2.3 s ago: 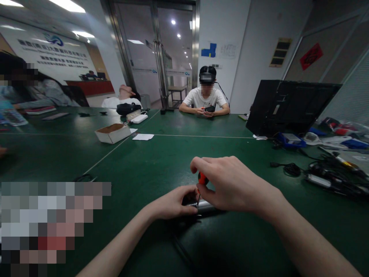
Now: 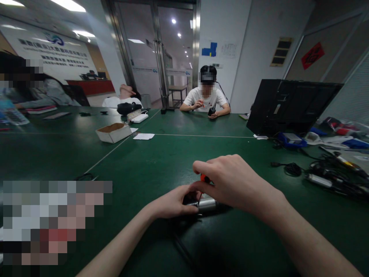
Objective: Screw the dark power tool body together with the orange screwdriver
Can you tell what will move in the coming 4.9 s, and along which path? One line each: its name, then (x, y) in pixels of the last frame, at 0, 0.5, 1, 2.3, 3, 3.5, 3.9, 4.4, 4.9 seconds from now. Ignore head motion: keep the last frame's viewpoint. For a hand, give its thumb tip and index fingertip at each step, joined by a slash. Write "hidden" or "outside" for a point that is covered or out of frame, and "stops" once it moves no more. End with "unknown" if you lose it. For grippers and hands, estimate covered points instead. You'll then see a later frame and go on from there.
right hand: (196, 183)/(202, 178) (196, 190)/(196, 177) (201, 188)/(194, 178) (201, 180)/(199, 172) (202, 182)/(200, 175) (199, 180)/(201, 177) (195, 182)/(203, 176) (201, 183)/(198, 176) (198, 182)/(196, 175)

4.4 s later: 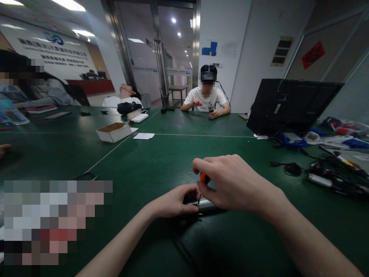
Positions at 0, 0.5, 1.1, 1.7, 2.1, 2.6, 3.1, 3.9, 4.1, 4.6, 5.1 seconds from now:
orange and black screwdriver: (204, 178) (204, 178) (204, 176) (205, 176) (203, 178) (205, 176) (204, 176) (203, 177) (203, 177) (203, 178) (201, 172)
right hand: (201, 183)/(199, 176) (199, 181)/(196, 175) (196, 179)/(199, 173) (194, 181)/(203, 175) (202, 183)/(196, 175) (197, 178)/(202, 175) (197, 181)/(199, 172) (196, 184)/(201, 173) (198, 180)/(201, 174) (195, 184)/(198, 174) (200, 179)/(195, 162)

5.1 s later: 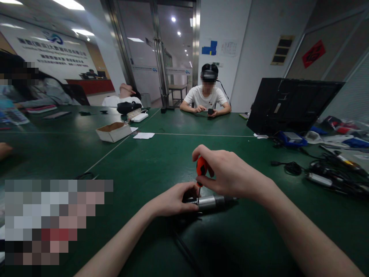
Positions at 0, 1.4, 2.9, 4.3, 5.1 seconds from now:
orange and black screwdriver: (201, 171) (200, 162) (202, 159) stops
right hand: (200, 178)/(195, 162) (197, 159)/(197, 144) (201, 150)/(199, 143) (197, 159)/(199, 147) (200, 153)/(200, 141)

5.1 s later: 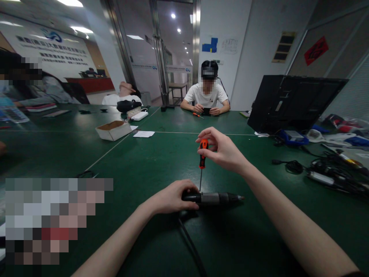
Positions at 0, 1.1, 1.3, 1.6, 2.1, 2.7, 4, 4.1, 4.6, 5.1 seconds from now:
orange and black screwdriver: (203, 160) (203, 160) (203, 161) (203, 161) (203, 161) (203, 162) (205, 179) (205, 180) (205, 183) (214, 154)
right hand: (200, 151)/(200, 139) (201, 154)/(195, 144) (200, 153)/(196, 143) (200, 153)/(195, 143) (200, 153)/(196, 143) (201, 155)/(196, 144) (201, 191)/(201, 190) (202, 192)/(201, 192) (205, 192)/(202, 195) (202, 161)/(203, 157)

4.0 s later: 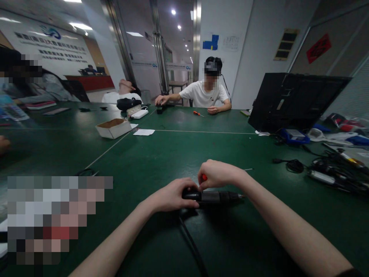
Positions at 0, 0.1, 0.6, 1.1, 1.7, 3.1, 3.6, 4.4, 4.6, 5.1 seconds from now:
orange and black screwdriver: (205, 177) (205, 178) (205, 181) (215, 152) (207, 158) stops
right hand: (201, 190)/(201, 188) (202, 190)/(201, 190) (205, 190)/(202, 193) (203, 159)/(203, 155) (201, 151)/(204, 144) stops

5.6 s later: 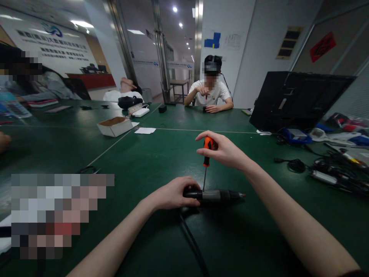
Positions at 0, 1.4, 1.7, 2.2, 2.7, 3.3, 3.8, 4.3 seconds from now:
orange and black screwdriver: (207, 158) (207, 176) (205, 179) (207, 176) (226, 179) (330, 231) outside outside
black and silver corded power tool: (212, 196) (212, 196) (212, 196) (212, 196) (211, 197) (298, 212) (366, 203) (367, 207)
left hand: (199, 205)/(200, 194) (200, 205)/(201, 192) (199, 205)/(201, 193) (198, 211)/(200, 194) (193, 214)/(199, 193) (201, 192)/(197, 189) (197, 190)/(193, 191) (197, 191)/(193, 191)
right hand: (198, 153)/(198, 142) (203, 189)/(205, 186) (205, 190)/(201, 190) (204, 186)/(206, 183) (221, 196)/(219, 185) (316, 225)/(307, 214) outside outside

